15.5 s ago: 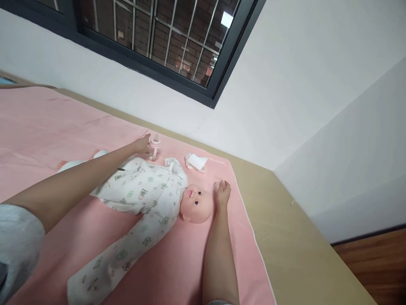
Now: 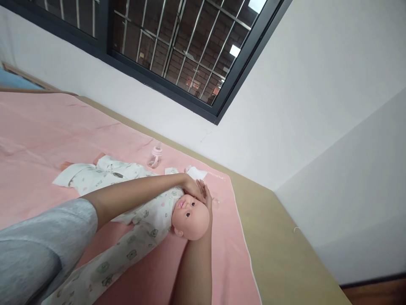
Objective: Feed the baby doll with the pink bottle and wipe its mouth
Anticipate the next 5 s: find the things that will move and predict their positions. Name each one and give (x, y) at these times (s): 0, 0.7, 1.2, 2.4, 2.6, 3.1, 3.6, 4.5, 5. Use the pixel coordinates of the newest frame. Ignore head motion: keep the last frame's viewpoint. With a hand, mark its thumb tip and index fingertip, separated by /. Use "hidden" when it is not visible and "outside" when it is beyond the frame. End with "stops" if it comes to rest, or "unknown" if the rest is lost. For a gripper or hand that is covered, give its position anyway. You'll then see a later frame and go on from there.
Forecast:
baby doll in white pajamas: (147, 208) (148, 205) (140, 196) stops
white tissue: (197, 174) (197, 174) (197, 174) (183, 198) (187, 193) (180, 190) (186, 197) (184, 201) (182, 205)
left hand: (202, 203)/(198, 207) (185, 187)/(190, 189) (169, 178)/(178, 177) (172, 197)/(174, 196) (178, 187)/(183, 187) (183, 184)/(181, 184) (172, 190)/(188, 199) (174, 192)/(184, 203) (173, 196)/(183, 210)

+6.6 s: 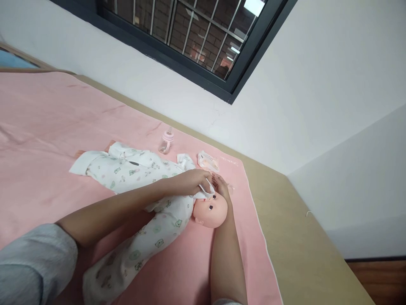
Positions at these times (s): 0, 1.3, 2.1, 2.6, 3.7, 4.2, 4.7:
left hand: (194, 185)/(210, 196) (194, 178)/(205, 187) (194, 185)/(199, 193) (196, 190)/(202, 199) (195, 183)/(211, 193) (195, 187)/(206, 199) (195, 183)/(207, 193)

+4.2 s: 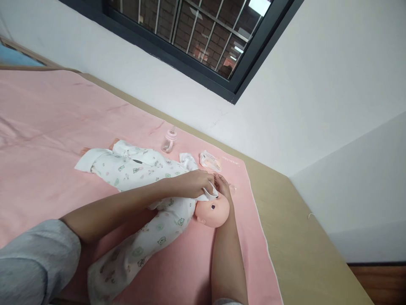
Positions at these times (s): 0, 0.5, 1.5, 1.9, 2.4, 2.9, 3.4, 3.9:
white tissue: (208, 194) (207, 187) (204, 166) (217, 172) (231, 179) (218, 158) (211, 159) (211, 159)
left hand: (197, 186)/(209, 199) (198, 182)/(209, 193) (192, 160)/(199, 167) (181, 143)/(186, 147) (162, 128)/(166, 130) (152, 121)/(157, 123) (146, 118)/(152, 121) (151, 122)/(156, 124)
right hand: (216, 174)/(215, 176) (217, 174)/(215, 174) (203, 169)/(206, 155) (226, 169)/(229, 158) (239, 176)/(234, 173) (225, 160)/(223, 149) (219, 165)/(220, 155) (238, 173)/(238, 167)

